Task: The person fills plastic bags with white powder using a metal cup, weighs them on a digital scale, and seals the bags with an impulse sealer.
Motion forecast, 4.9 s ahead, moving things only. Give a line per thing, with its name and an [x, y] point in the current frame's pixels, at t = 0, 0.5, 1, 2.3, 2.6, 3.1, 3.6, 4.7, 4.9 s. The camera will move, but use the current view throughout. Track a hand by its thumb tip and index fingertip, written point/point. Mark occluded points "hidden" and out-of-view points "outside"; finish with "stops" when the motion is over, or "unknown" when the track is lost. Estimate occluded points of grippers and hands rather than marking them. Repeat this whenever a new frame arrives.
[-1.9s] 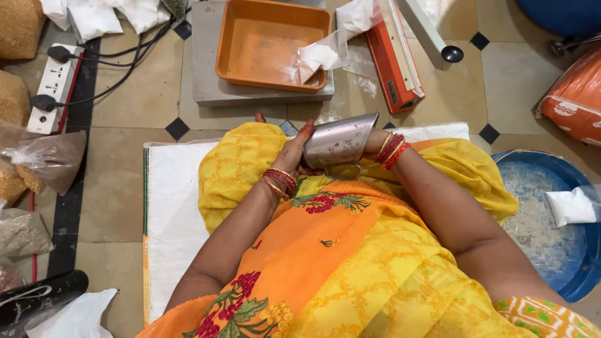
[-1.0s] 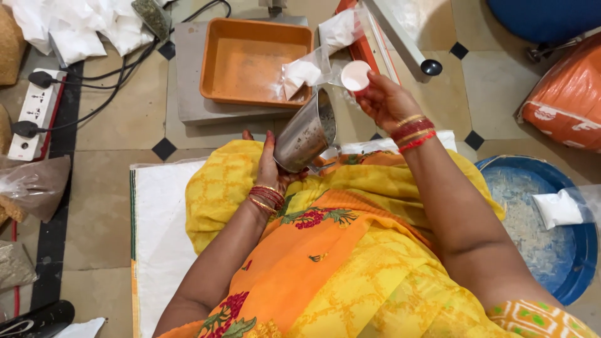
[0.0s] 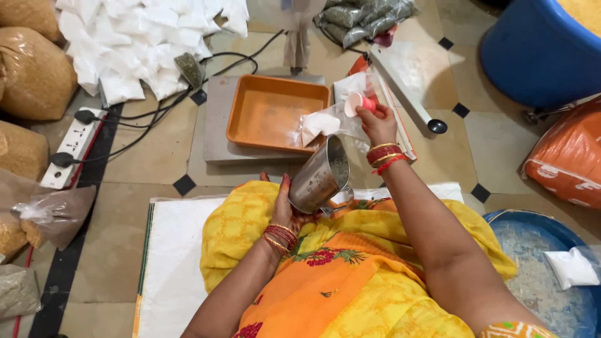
steel scoop cup with handle: [319, 177] [316, 173] [308, 204] [326, 196] [331, 199] [326, 187] [319, 174] [324, 180] [325, 178]
small red paper cup: [360, 104] [379, 149] [372, 154] hidden hidden [347, 187] [367, 122] [359, 103] [357, 106]
left hand: [284, 174]/[303, 178] [280, 171]/[298, 169] [280, 173]/[305, 169] [299, 173]/[310, 172] [306, 177]/[312, 179] [296, 174]/[304, 177] [286, 172]/[277, 171] [289, 176]/[284, 175] [289, 174]/[286, 174]
right hand: [360, 107]/[371, 103] [393, 148]/[387, 151] [387, 157]/[385, 146] [338, 211]/[325, 196] [322, 213]/[307, 201] [353, 180]/[345, 177] [382, 122]/[378, 123] [352, 115]/[371, 96] [349, 119]/[371, 98]

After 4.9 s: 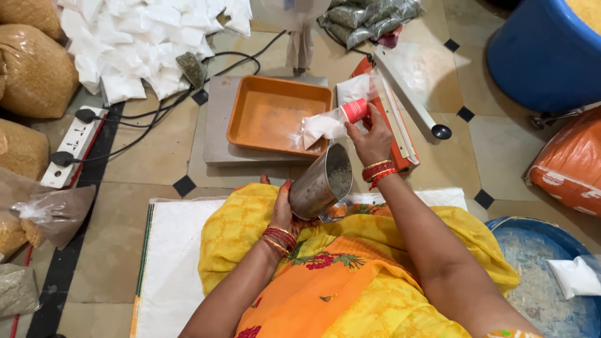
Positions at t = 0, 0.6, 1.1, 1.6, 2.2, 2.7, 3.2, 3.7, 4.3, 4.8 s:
steel scoop cup with handle: [321, 183] [320, 179] [320, 179] [420, 167] [542, 281] [538, 268] stops
small red paper cup: [354, 111] [369, 118] hidden hidden hidden [520, 271] stops
clear bag of white powder: [321, 128] [321, 128] [321, 128] [321, 128] [321, 128] [325, 119] [368, 155] [360, 159] [364, 150] [363, 138]
left hand: [285, 179]/[283, 178] [286, 176]/[272, 176] [286, 176]/[279, 175] [320, 243]/[316, 227] [328, 171]/[337, 145] [313, 123]/[307, 121] [354, 149]/[349, 148] [345, 156]/[343, 157] [357, 145]/[342, 133] [365, 129]/[358, 134]
right hand: [346, 124]/[369, 102] [385, 122]/[375, 121] [337, 185]/[340, 167] [410, 198]/[412, 194] [512, 277]/[514, 283] [491, 218]/[499, 218] [386, 167]/[386, 160] [370, 163]/[378, 162] [385, 140]/[394, 132] [390, 139]/[400, 134]

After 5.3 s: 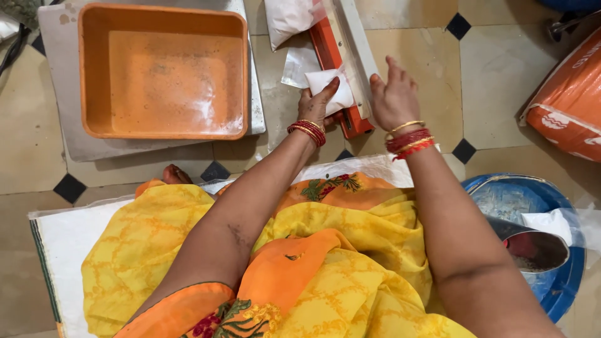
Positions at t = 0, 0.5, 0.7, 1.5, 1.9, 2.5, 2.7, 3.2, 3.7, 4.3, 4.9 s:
clear bag of white powder: [331, 90] [337, 88] [346, 81] [337, 86] [343, 93] [322, 155] [323, 165] [322, 171] [316, 192] [260, 132] hidden
grey impulse sealer arm with black knob: [358, 39] [358, 42] [357, 39] [358, 34] outside stops
left hand: [337, 79]/[325, 82] [330, 72]/[323, 81] [333, 60]/[339, 69] [331, 75]/[332, 78] [336, 89]/[327, 86] [313, 163]/[310, 154] [310, 161]/[307, 155] [310, 168]/[308, 158] [310, 173]/[310, 163] [242, 126]/[237, 113] [151, 198]/[134, 160]
right hand: [374, 77]/[391, 56] [376, 69]/[395, 58] [381, 66]/[395, 59] [400, 58]/[400, 59] [378, 131]/[370, 128] [322, 154]/[322, 142] [321, 179]/[323, 154] [319, 188]/[317, 157] [317, 197]/[315, 169] [347, 178]/[337, 165] [484, 225]/[492, 208]

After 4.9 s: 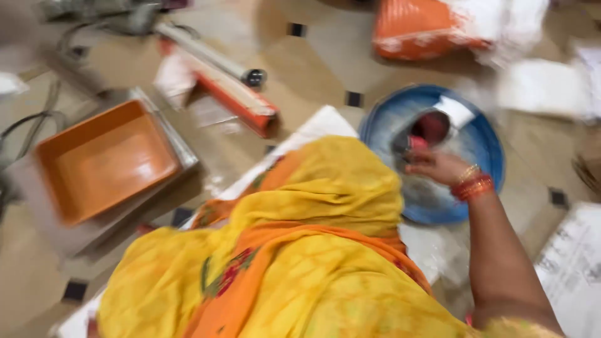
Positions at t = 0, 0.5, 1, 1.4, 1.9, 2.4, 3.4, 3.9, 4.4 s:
clear bag of white powder: [175, 77] [175, 77] [175, 77] [175, 77] [175, 77] [188, 90] [145, 138] [151, 132] [151, 132]
clear bag of white powder: [456, 111] [456, 111] [488, 99] [368, 104] [210, 202] [209, 198] [237, 187] [233, 185] [228, 183]
right hand: [411, 171]/[413, 155] [492, 115]/[507, 104] [506, 107]/[511, 106] [411, 100]/[414, 96] [205, 120]/[204, 103] [202, 82]/[205, 81] [142, 139]/[146, 126] [238, 172]/[236, 155] [244, 195]/[233, 176]

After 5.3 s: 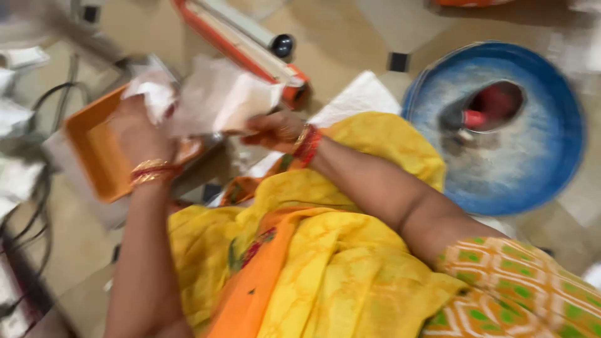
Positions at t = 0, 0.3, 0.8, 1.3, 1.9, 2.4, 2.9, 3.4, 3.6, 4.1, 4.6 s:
clear bag of white powder: [152, 92] [162, 92] [170, 93] [168, 114] stops
clear bag of white powder: [235, 101] [253, 89] [231, 85] [180, 62] [175, 59] [181, 63] [181, 59] [181, 61] [183, 61] [183, 58] [189, 56]
left hand: [161, 114]/[147, 100] [174, 114]/[171, 115] [186, 113]/[156, 88] [162, 146]/[152, 140] [162, 138]/[153, 136] [161, 142]/[154, 138] [160, 141]/[154, 138] [159, 142]/[153, 139] [160, 141]/[154, 139] [163, 141]/[159, 139] [166, 140]/[162, 139]
right hand: [252, 121]/[242, 110] [259, 111]/[254, 101] [238, 107]/[237, 90] [187, 80]/[189, 59] [186, 76]/[187, 55] [187, 77]/[190, 58] [187, 74]/[190, 56] [188, 77]/[191, 54] [190, 75]/[193, 50] [190, 73]/[193, 49] [194, 70]/[197, 50]

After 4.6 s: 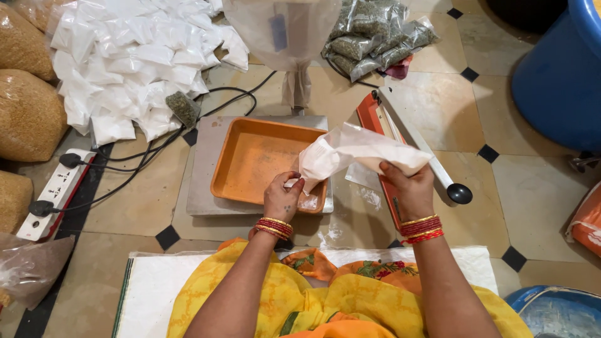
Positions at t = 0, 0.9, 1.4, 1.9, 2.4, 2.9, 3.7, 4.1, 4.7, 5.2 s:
clear bag of white powder: [318, 161] [320, 160] [333, 165] [333, 165] [328, 169] [346, 182] [384, 232] [356, 261] [372, 230] [376, 241]
clear bag of white powder: [387, 152] [392, 149] [357, 187] [336, 230] [272, 226] [292, 163] [329, 154] stops
left hand: [301, 180]/[297, 175] [301, 181]/[297, 177] [350, 220]/[334, 184] [344, 257]/[324, 241] [267, 239]/[263, 243] [281, 164]/[278, 170] [334, 249]/[337, 223] [321, 251]/[329, 242] [339, 230]/[339, 227] [341, 231]/[340, 231]
right hand: [384, 164]/[393, 150] [402, 159]/[401, 151] [391, 189]/[347, 191] [364, 220]/[322, 229] [341, 174]/[357, 155] [358, 159]/[365, 159] [380, 237]/[387, 238] [367, 259]/[372, 256] [389, 227]/[385, 225] [381, 223]/[379, 225]

